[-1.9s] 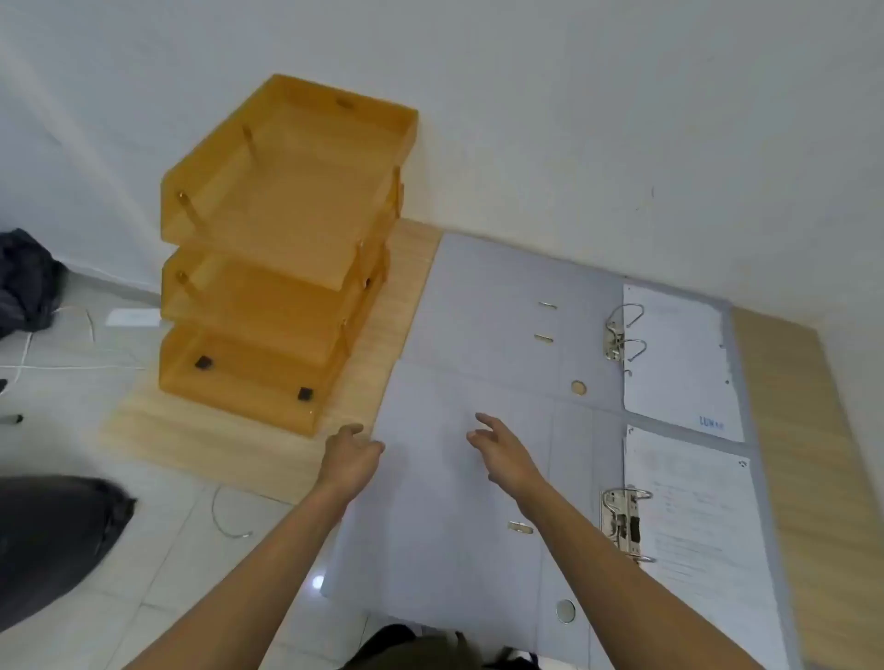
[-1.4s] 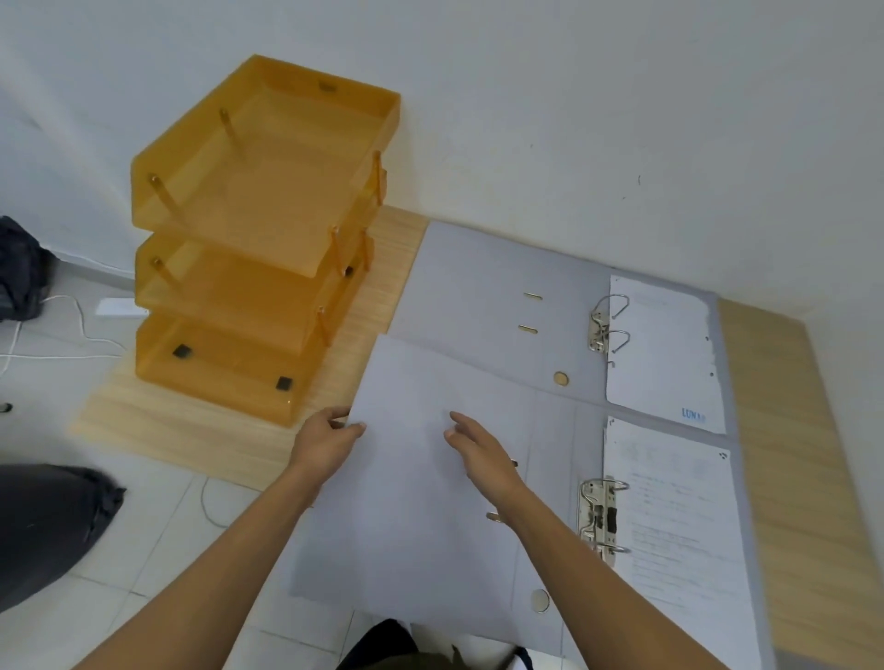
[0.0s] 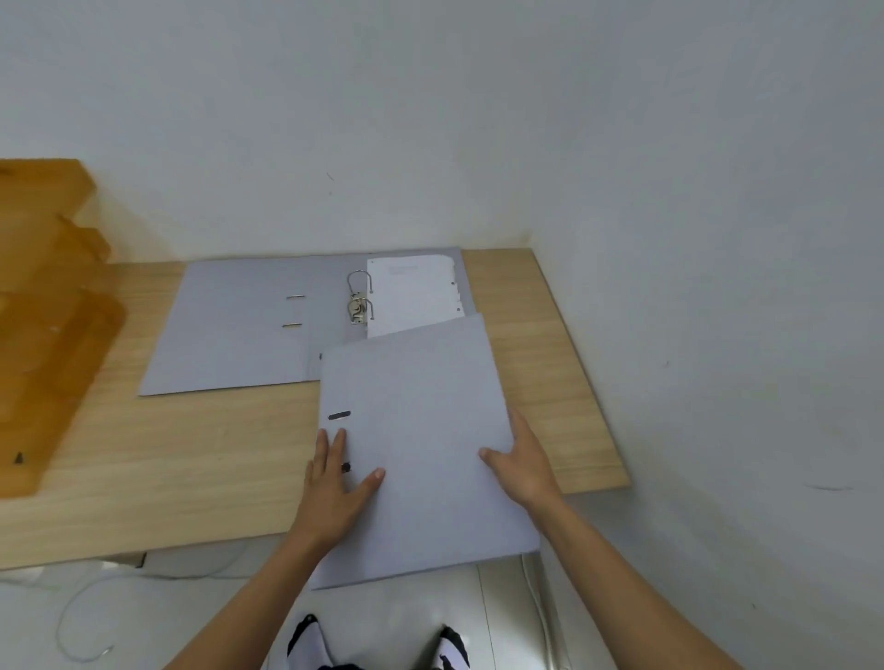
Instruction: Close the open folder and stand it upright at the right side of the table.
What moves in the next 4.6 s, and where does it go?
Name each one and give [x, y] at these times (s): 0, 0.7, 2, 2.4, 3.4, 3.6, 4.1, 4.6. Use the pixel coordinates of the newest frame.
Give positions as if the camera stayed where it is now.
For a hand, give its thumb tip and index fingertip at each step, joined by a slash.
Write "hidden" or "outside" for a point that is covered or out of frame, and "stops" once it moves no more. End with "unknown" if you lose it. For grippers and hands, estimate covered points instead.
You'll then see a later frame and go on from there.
grey lever arch folder: [418, 453] [425, 455] [465, 325] [517, 296] [579, 220] [583, 212] stops
left hand: [380, 471]/[340, 428] [387, 517]/[337, 467] [481, 368]/[480, 320] [492, 377]/[492, 316] [590, 279]/[547, 227] [595, 270]/[551, 221] [601, 265]/[557, 216] [561, 285]/[545, 250]
right hand: [482, 457]/[494, 413] [457, 498]/[461, 450] [470, 319]/[494, 288] [496, 358]/[523, 317] [584, 275]/[591, 272] [590, 270]/[583, 267] [595, 275]/[590, 272] [589, 275]/[595, 271]

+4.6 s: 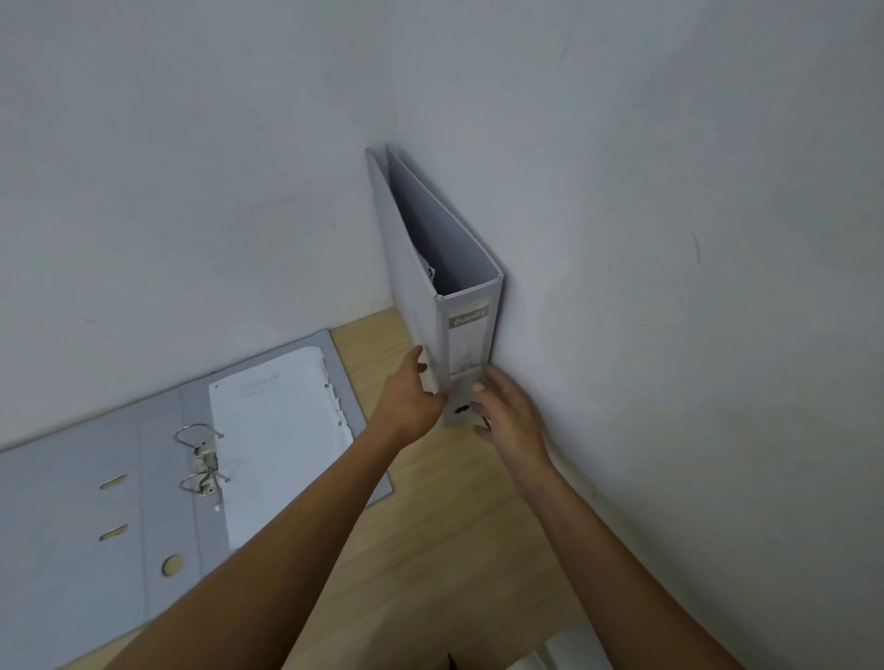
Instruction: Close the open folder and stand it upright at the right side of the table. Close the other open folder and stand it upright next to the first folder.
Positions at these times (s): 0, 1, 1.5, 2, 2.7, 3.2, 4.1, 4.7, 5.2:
grey lever arch folder: [442, 290] [458, 281] stops
grey lever arch folder: [166, 483] [166, 483] [166, 483] [182, 494] [183, 471] [239, 434] [301, 468] [305, 467] [301, 425]
left hand: [446, 393]/[417, 343] [50, 615]/[63, 581] outside outside outside [159, 520]/[139, 481] [249, 565]/[188, 546] [177, 521]/[233, 513] [195, 563]/[214, 485]
right hand: [473, 385]/[483, 364] [180, 551]/[197, 523] [26, 615]/[69, 577] outside/[45, 587] outside [164, 487]/[150, 395] [345, 551]/[349, 493] [275, 498]/[316, 471] [172, 494]/[204, 457]

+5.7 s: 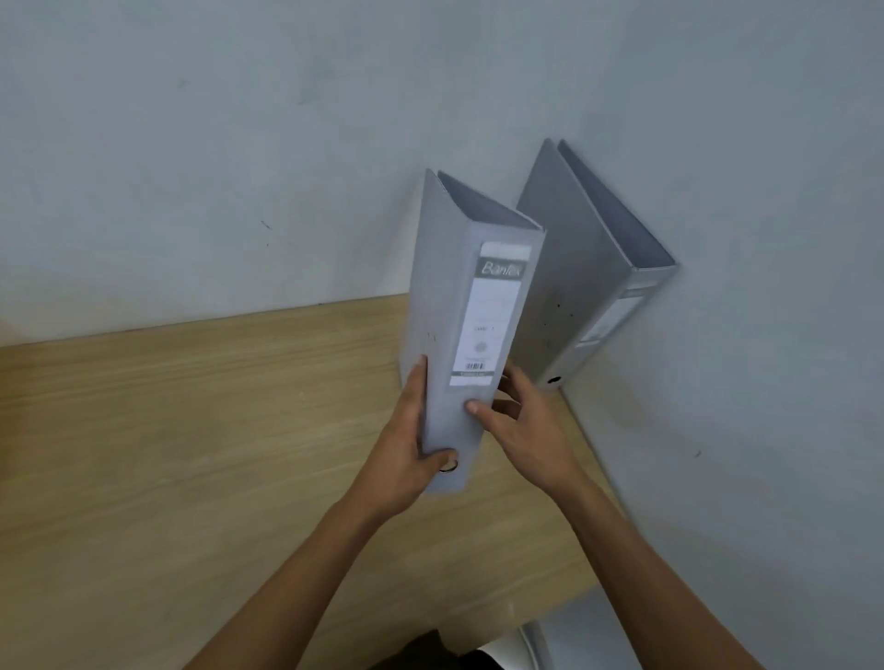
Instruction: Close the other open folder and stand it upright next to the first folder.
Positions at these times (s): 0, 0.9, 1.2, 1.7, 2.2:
grey lever arch folder: [467, 332] [533, 319] [547, 303] [547, 283] [549, 278]
left hand: [455, 450]/[421, 352] [532, 409]/[494, 330] [544, 390]/[504, 303] [540, 368]/[513, 295] [545, 360]/[517, 298]
right hand: [469, 403]/[481, 357] [565, 383]/[562, 357] [576, 365]/[575, 347] [580, 338]/[585, 339] [581, 332]/[583, 340]

